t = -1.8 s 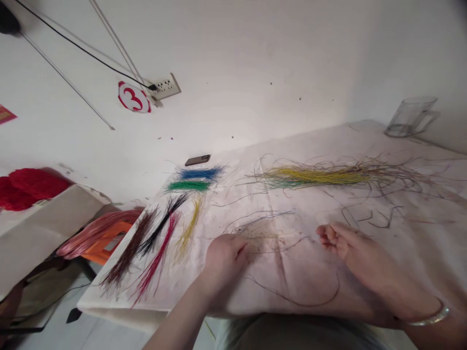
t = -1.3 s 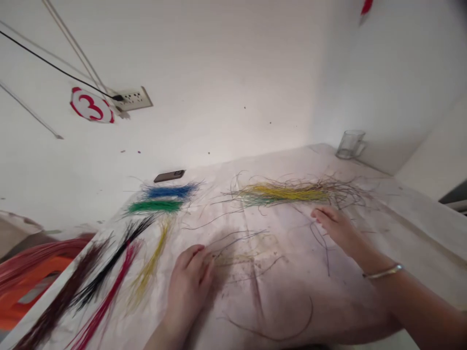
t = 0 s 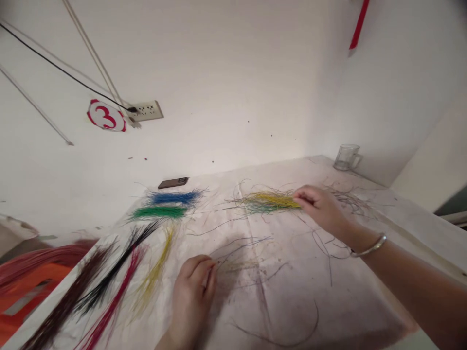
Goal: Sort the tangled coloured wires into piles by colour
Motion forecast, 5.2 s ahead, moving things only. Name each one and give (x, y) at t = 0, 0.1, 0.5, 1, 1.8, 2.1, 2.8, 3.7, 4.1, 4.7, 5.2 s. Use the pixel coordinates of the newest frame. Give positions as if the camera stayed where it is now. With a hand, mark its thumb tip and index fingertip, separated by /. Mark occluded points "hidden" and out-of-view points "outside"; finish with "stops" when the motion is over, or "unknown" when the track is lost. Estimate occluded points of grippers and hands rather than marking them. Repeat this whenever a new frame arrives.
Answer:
thin yellow wire: (277, 198) (256, 233) (254, 287) (252, 263) hidden hidden hidden hidden hidden hidden hidden
thin yellow wire: hidden hidden hidden hidden hidden (287, 201) (297, 199) (256, 265) (256, 261) hidden hidden
left hand: (215, 270)/(219, 267) (223, 284)/(229, 274) (239, 295)/(243, 295) (231, 264)/(233, 270) (221, 257)/(221, 257) (217, 255)/(218, 258) (216, 256)/(218, 259) (226, 276)/(231, 280) (239, 263)/(239, 264) (230, 255)/(232, 263) (230, 257)/(231, 265)
right hand: (297, 200)/(296, 204) (281, 227)/(281, 233) (270, 280)/(272, 290) (299, 238)/(298, 243) (302, 203)/(301, 207) (305, 202)/(305, 207) (319, 200)/(320, 206) (291, 257)/(293, 267) (298, 239)/(298, 244) (296, 205)/(295, 208) (301, 199)/(299, 202)

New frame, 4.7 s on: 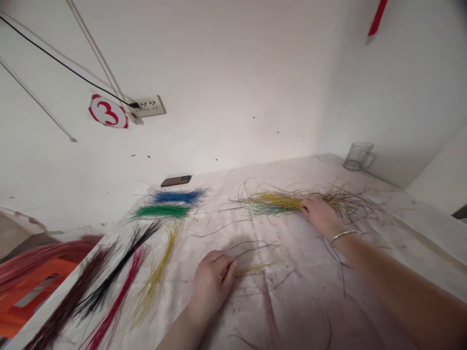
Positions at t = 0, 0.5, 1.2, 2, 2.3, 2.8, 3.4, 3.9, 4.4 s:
thin yellow wire: hidden (291, 200) (266, 290) (268, 305) (271, 319) (270, 323) (254, 268) (251, 270) hidden
left hand: (235, 260)/(236, 269) (235, 263)/(236, 271) (262, 293)/(265, 288) (270, 344)/(274, 311) (257, 328)/(256, 343) (251, 329)/(251, 348) (225, 266)/(226, 276) (218, 258)/(221, 257) (218, 257)/(219, 264)
right hand: (304, 207)/(302, 209) (310, 201)/(308, 204) (274, 286)/(277, 296) (279, 311)/(285, 324) (285, 313)/(291, 327) (286, 318)/(293, 332) (280, 255)/(284, 264) (298, 227)/(293, 228) (305, 205)/(303, 209)

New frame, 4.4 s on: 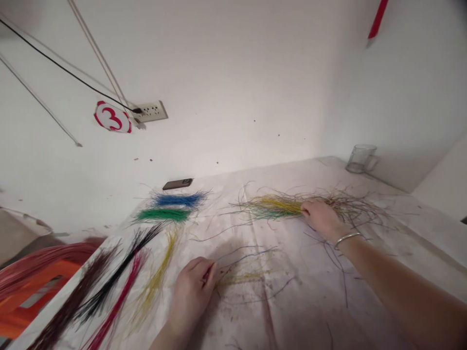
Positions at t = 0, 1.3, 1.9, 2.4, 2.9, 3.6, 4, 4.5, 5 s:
thin yellow wire: (288, 207) (262, 274) (256, 274) hidden hidden hidden hidden hidden hidden
thin yellow wire: hidden hidden hidden (295, 205) (303, 201) (290, 211) (319, 218) (330, 218) (300, 291)
left hand: (216, 263)/(218, 270) (238, 283)/(238, 294) (235, 277)/(235, 274) (230, 273)/(231, 281) (229, 274)/(231, 281) (289, 267)/(286, 251) (281, 219)/(279, 210) (285, 207)/(292, 204) (270, 299)/(276, 312)
right hand: (305, 210)/(304, 214) (285, 268)/(290, 279) (308, 212)/(305, 210) (312, 207)/(311, 211) (325, 198)/(326, 203) (306, 210)/(309, 217) (347, 227)/(353, 240) (365, 226)/(364, 236) (332, 274)/(337, 294)

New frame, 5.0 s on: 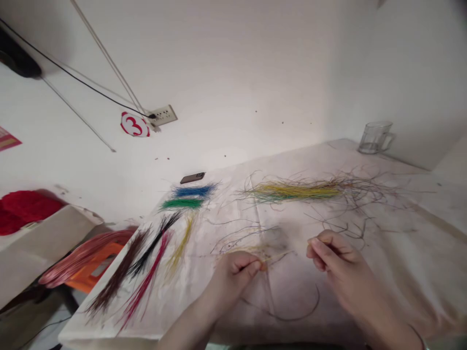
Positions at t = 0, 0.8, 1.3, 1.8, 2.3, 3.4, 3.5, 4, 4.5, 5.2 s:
thin yellow wire: (285, 254) (252, 251) hidden hidden hidden hidden hidden hidden hidden hidden
thin blue wire: (244, 236) (244, 236) (244, 236) (244, 236) (244, 236) (253, 234) (252, 235) (251, 234) stops
left hand: (260, 259)/(265, 270) (226, 262)/(232, 249) (214, 259)/(220, 250) (212, 259)/(220, 255) (252, 261)/(248, 244) (244, 242)/(243, 233) (244, 244)/(243, 236) (237, 241)/(239, 243) (246, 247)/(249, 241) (235, 240)/(236, 241)
right hand: (311, 240)/(316, 256) (284, 245)/(276, 239) (288, 242)/(280, 236) (285, 244)/(282, 241) (284, 245)/(281, 245) (281, 244)/(277, 247) (281, 244)/(277, 248) (282, 249)/(277, 253) (284, 251)/(277, 254) (284, 253)/(278, 257)

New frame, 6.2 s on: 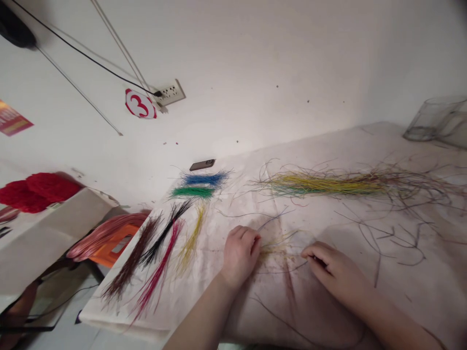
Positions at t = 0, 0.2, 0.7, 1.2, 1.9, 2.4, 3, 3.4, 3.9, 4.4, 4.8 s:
small bunch of yellow wires: (271, 252) (271, 252) (271, 252) (271, 252) (271, 252) (279, 252) (280, 247) (279, 243) (240, 202) (210, 221) (194, 232)
left hand: (258, 238)/(260, 241) (255, 237)/(257, 241) (265, 243)/(266, 247) (259, 240)/(261, 243) (256, 223)/(256, 223) (285, 270)/(277, 240) (275, 249)/(273, 249) (274, 243)/(273, 248) (240, 199)/(246, 208) unknown

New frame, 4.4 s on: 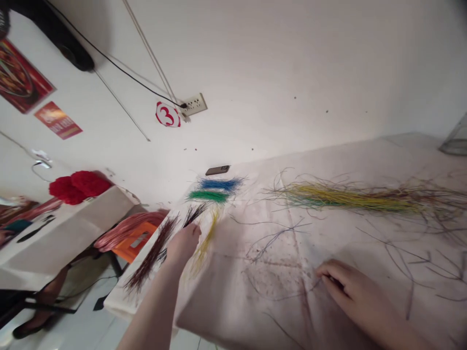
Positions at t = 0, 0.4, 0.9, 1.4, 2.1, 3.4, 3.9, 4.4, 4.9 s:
small bunch of yellow wires: (225, 226) (208, 235) (209, 231) (208, 240) stops
long thin dark wire: (288, 297) (288, 297) (288, 297) (297, 280) (309, 259) (322, 238) (337, 246) stops
right hand: (326, 278)/(318, 281) (325, 277)/(318, 280) (327, 276)/(318, 281) (330, 271)/(320, 274) (329, 264)/(320, 259) unknown

